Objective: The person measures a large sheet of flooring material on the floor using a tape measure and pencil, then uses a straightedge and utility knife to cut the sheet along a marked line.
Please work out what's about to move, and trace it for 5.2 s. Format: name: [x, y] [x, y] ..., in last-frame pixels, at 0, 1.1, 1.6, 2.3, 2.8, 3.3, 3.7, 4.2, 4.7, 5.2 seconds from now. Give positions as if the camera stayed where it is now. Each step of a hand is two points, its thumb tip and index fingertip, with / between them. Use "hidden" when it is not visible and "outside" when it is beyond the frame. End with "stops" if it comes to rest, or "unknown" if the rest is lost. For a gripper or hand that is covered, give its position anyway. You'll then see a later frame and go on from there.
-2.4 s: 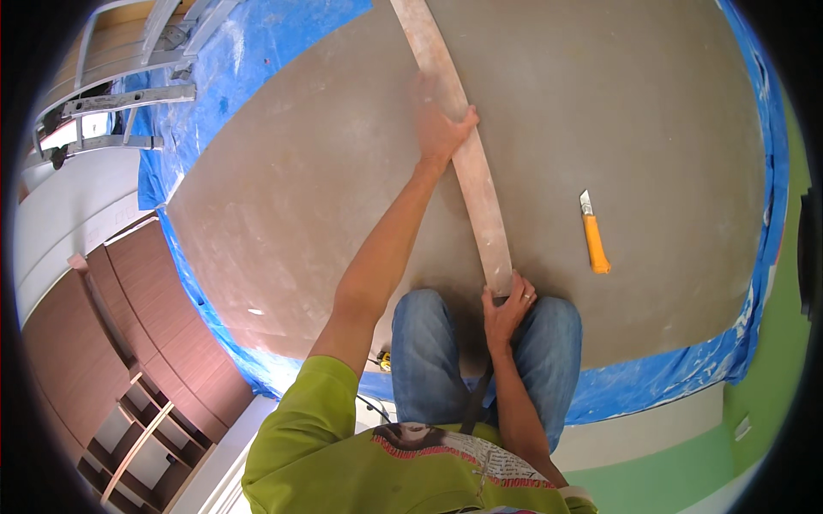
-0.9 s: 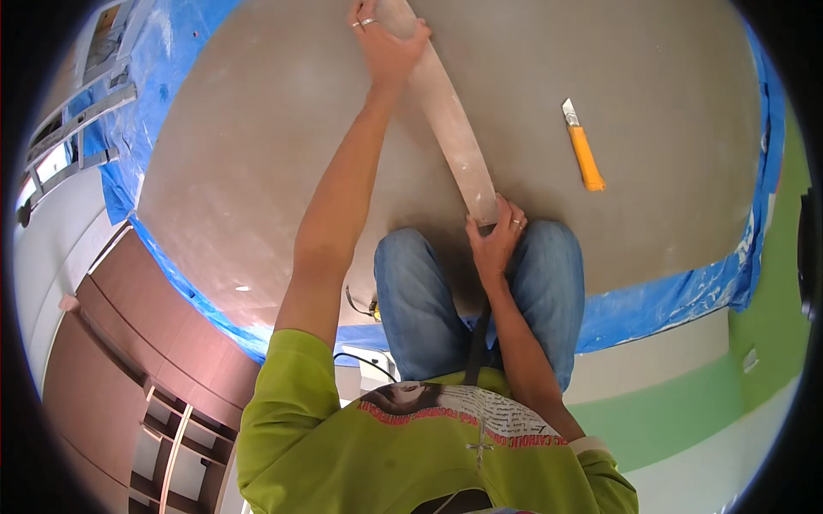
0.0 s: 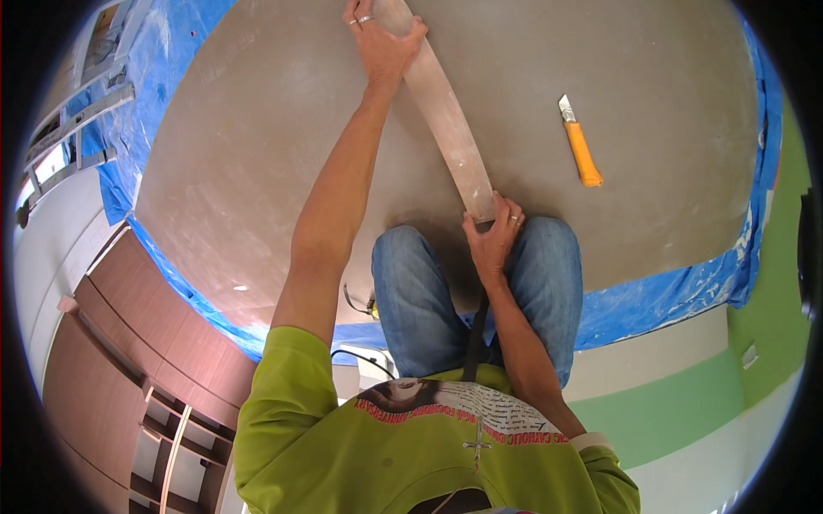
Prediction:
long wooden straightedge strip: [424, 77] [417, 60] [404, 46] [410, 51] [411, 56] [413, 54] [420, 50] [422, 32] [399, 22] [384, 21]
left hand: [415, 21]/outside [416, 30]/outside outside outside outside outside outside outside outside outside
right hand: [470, 216]/[496, 194] [471, 216]/[496, 194] [469, 218]/[493, 194] [472, 221]/[497, 197] [471, 217]/[494, 194] [449, 201]/[456, 189] [465, 191]/[466, 182] [461, 184]/[474, 182] [551, 138]/[563, 133] [566, 159]/[583, 149]

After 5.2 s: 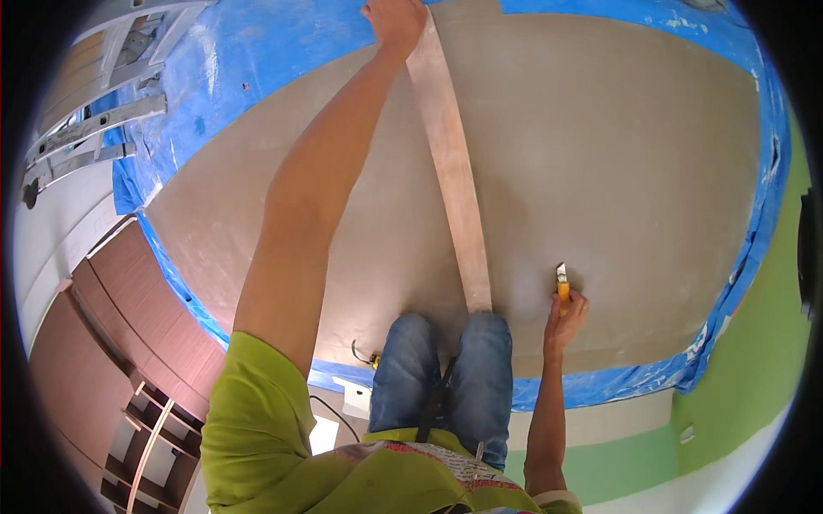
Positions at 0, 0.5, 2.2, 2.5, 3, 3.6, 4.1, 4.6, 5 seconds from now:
long wooden straightedge strip: [449, 149] [455, 134] [454, 128] [452, 129] [455, 135] [457, 152] [446, 154] [436, 156] [425, 154]
yellow utility knife: [563, 290] [498, 116] [464, 61] [464, 64] [482, 156] [495, 267] [495, 301] stops
left hand: outside [425, 7]/outside [431, 8]/outside [427, 6]/outside [426, 2]/outside outside unknown
right hand: [557, 297]/[573, 293] [497, 131]/[502, 129] [463, 78]/[472, 83] [464, 79]/[474, 81] [479, 171]/[488, 173] [489, 277]/[497, 272] [491, 311]/[499, 308] [487, 318]/[496, 314] [485, 317]/[494, 312]

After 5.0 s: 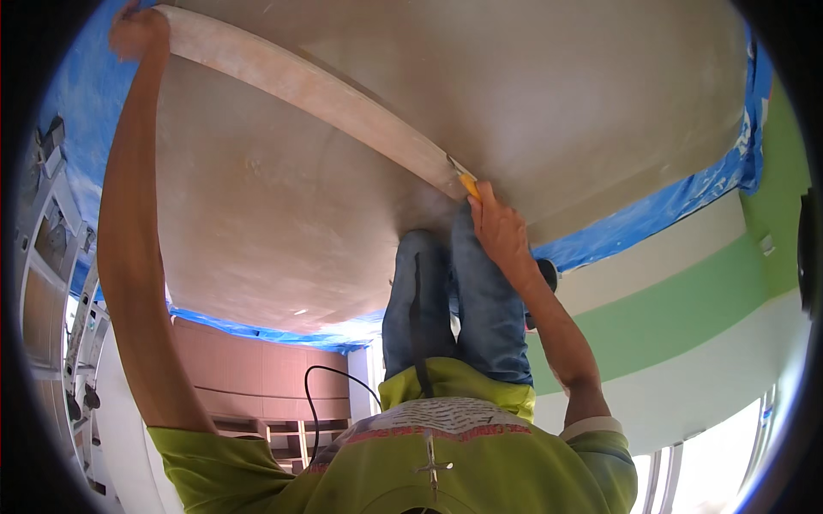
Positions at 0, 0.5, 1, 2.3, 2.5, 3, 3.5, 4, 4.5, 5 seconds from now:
long wooden straightedge strip: [304, 85] [301, 89] [305, 90] [279, 63] [269, 66] [254, 64] [253, 64] [253, 65] [263, 63] [268, 58]
yellow utility knife: [469, 186] [469, 189] [486, 198] [364, 69] [242, 21] [218, 9] [220, 8] [217, 9] [208, 8] [252, 28]
left hand: [133, 16]/[136, 2] [130, 15]/[137, 4] [131, 13]/[131, 5] [151, 12]/outside [153, 12]/outside [160, 11]/outside [158, 8]/outside stops
right hand: [472, 201]/[479, 189] [472, 203]/[480, 195] [490, 211]/[498, 206] [369, 90]/[380, 74] [247, 34]/[263, 20] [220, 20]/[237, 8] [222, 20]/[238, 7] [222, 19]/[236, 10] [206, 17]/[227, 6] [253, 38]/[270, 27]

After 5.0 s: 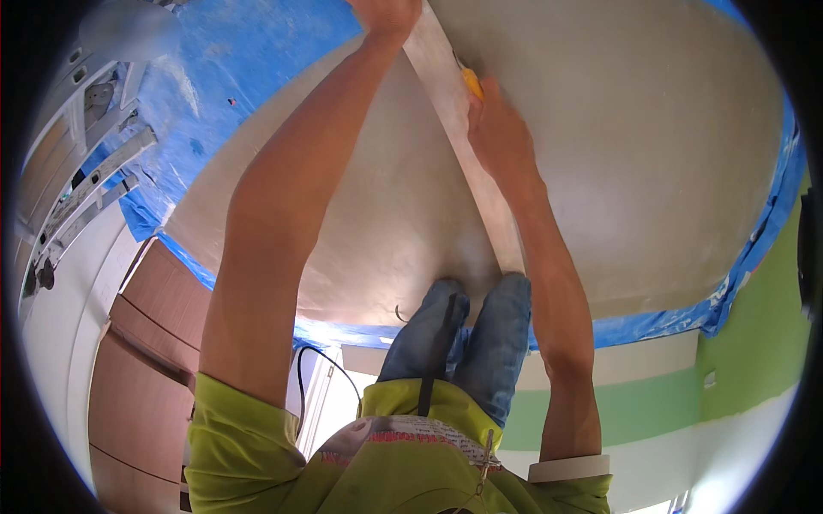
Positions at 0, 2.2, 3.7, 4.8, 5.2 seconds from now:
long wooden straightedge strip: [451, 105] hidden [448, 106] [460, 121] [464, 130]
yellow utility knife: [472, 85] [530, 273] [451, 39] [504, 178] [511, 205]
right hand: [471, 96]/[481, 94] [528, 279]/[534, 270] [449, 55]/[461, 53] [501, 190]/[508, 181] [506, 218]/[515, 207]

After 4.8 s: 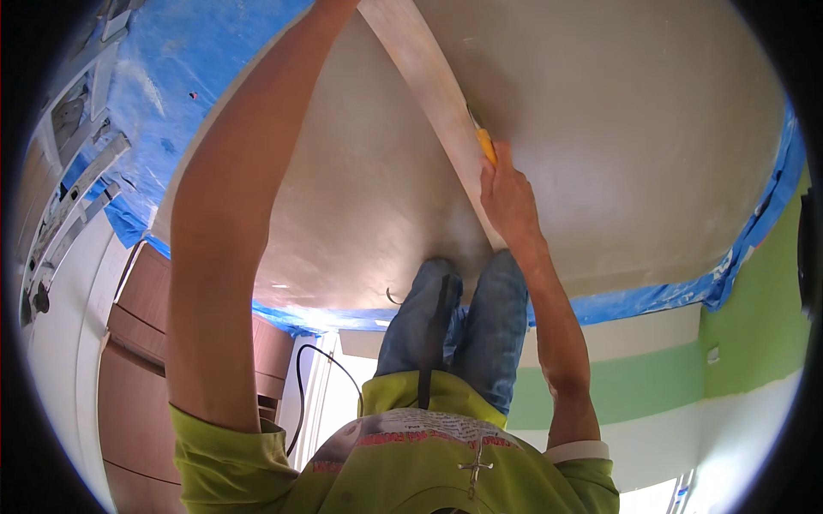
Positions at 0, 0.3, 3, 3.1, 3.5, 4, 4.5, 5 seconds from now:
long wooden straightedge strip: [435, 87] [440, 98] hidden hidden hidden [438, 113] [429, 77] [417, 67]
yellow utility knife: [487, 146] [497, 177] [520, 263] [520, 263] [520, 265] [520, 262] [506, 106] outside
right hand: [485, 160]/[493, 149] [492, 191]/[502, 178] [518, 273]/[525, 263] [518, 273]/[525, 264] [518, 274]/[525, 265] [519, 274]/[526, 264] [509, 120]/[506, 115] [423, 5]/[433, 18]

